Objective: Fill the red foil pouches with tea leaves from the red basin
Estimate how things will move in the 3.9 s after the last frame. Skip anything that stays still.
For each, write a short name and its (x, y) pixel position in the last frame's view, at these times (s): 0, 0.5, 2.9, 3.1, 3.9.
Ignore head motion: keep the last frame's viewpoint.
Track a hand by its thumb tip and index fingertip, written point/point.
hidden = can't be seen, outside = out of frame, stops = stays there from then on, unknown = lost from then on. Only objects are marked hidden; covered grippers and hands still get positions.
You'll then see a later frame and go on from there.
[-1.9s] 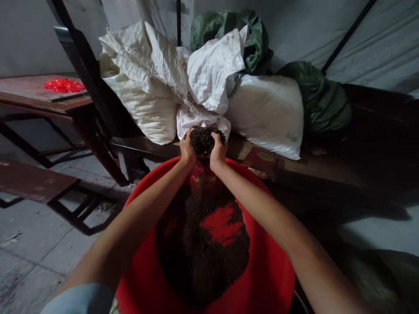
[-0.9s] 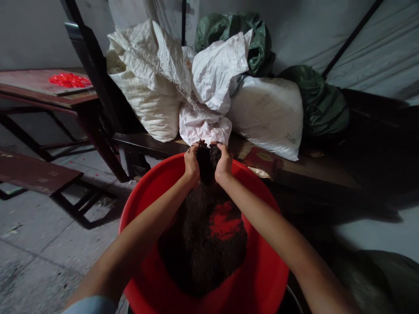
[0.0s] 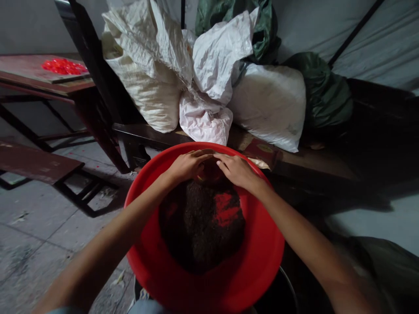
red foil pouch: (209, 172) (210, 178) (222, 186) stops
dark loose tea leaves: (202, 227) (202, 227) (203, 224) (204, 223) (230, 156)
left hand: (201, 166)/(213, 157) (195, 180)/(201, 181) unknown
right hand: (217, 162)/(210, 158) (223, 180)/(219, 182) (201, 228)/(202, 226) (201, 223)/(202, 219) (240, 142)/(234, 140)

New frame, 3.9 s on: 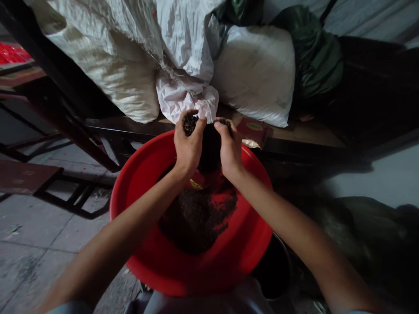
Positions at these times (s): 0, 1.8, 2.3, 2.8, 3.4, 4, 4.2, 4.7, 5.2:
red foil pouch: (207, 176) (207, 176) (207, 176) (207, 176) (207, 176) (207, 176) (221, 178) (208, 162) (234, 183)
dark loose tea leaves: (207, 140) (191, 217) (200, 220) (198, 213) (204, 207) (241, 169) (197, 218) (197, 218) (192, 209)
left hand: (203, 116)/(198, 114) (190, 214)/(188, 210) unknown
right hand: (218, 122)/(214, 120) (192, 221)/(193, 215) (213, 208)/(223, 200) (197, 218)/(204, 216) (201, 204)/(203, 194) (248, 159)/(238, 156) (229, 160)/(221, 158) (230, 158)/(231, 162) (254, 181)/(255, 182)

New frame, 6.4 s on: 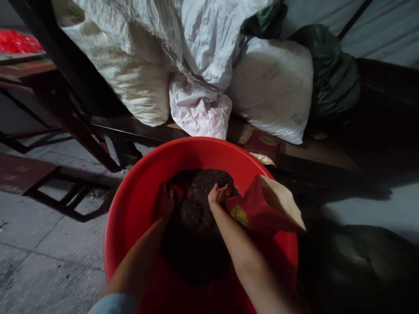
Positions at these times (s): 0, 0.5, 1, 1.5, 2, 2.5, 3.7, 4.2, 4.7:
dark loose tea leaves: (196, 218) (195, 210) (196, 216) (196, 233) (195, 235) (197, 232) (209, 230) (197, 230) (199, 230)
left hand: (172, 189)/(167, 180) (181, 175)/(182, 169) (193, 177)/(195, 175) (194, 211)/(196, 202) (180, 261)/(187, 229) (196, 240)/(196, 223) (206, 212)/(204, 207) (182, 213)/(172, 196) (198, 233)/(197, 216)
right hand: (218, 184)/(227, 182) (204, 176)/(205, 170) (199, 182)/(199, 175) (199, 211)/(198, 201) (206, 265)/(203, 234) (208, 227)/(203, 226) (279, 188)/(270, 183) (226, 225)/(218, 221) (200, 239)/(195, 215)

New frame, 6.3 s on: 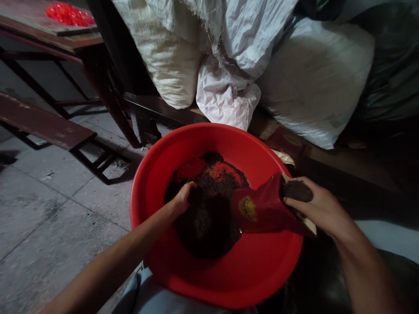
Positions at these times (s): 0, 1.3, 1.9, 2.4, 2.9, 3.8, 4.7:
red foil pouch: (272, 207) (272, 208) (267, 206) (266, 209) (254, 206) (243, 199) (231, 153)
dark loose tea leaves: (206, 209) (209, 209) (205, 210) (204, 210) (194, 203) (195, 206) (200, 211)
left hand: (198, 184)/(199, 189) (197, 205)/(199, 207) (208, 198)/(201, 209) (206, 197)/(205, 201) (206, 197)/(220, 201) (206, 198)/(208, 194) (157, 211)/(161, 208)
right hand: (285, 197)/(287, 187) (270, 212)/(272, 211) (267, 209)/(271, 210) (268, 207)/(271, 212) (273, 211)/(274, 212) (264, 173)/(264, 184) (253, 160)/(247, 154)

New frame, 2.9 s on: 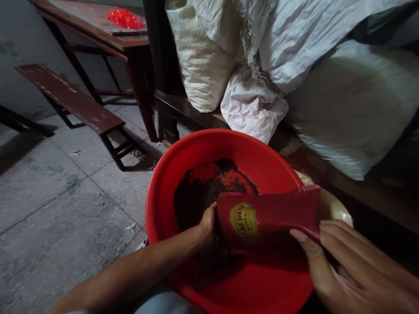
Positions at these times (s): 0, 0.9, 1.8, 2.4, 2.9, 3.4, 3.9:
red foil pouch: (275, 222) (263, 212) (252, 163) (253, 159) stops
dark loose tea leaves: (204, 205) (204, 208) (212, 214) (212, 216) (206, 216) (203, 226) (239, 184)
left hand: (217, 202)/(230, 209) (217, 203)/(218, 200) (171, 205)/(175, 203) (169, 205)/(172, 204) stops
right hand: (299, 232)/(301, 234) (294, 190)/(290, 202) (275, 175)/(269, 167) (230, 203)/(232, 192) (207, 226)/(203, 208) (194, 242)/(190, 227) (228, 188)/(227, 178)

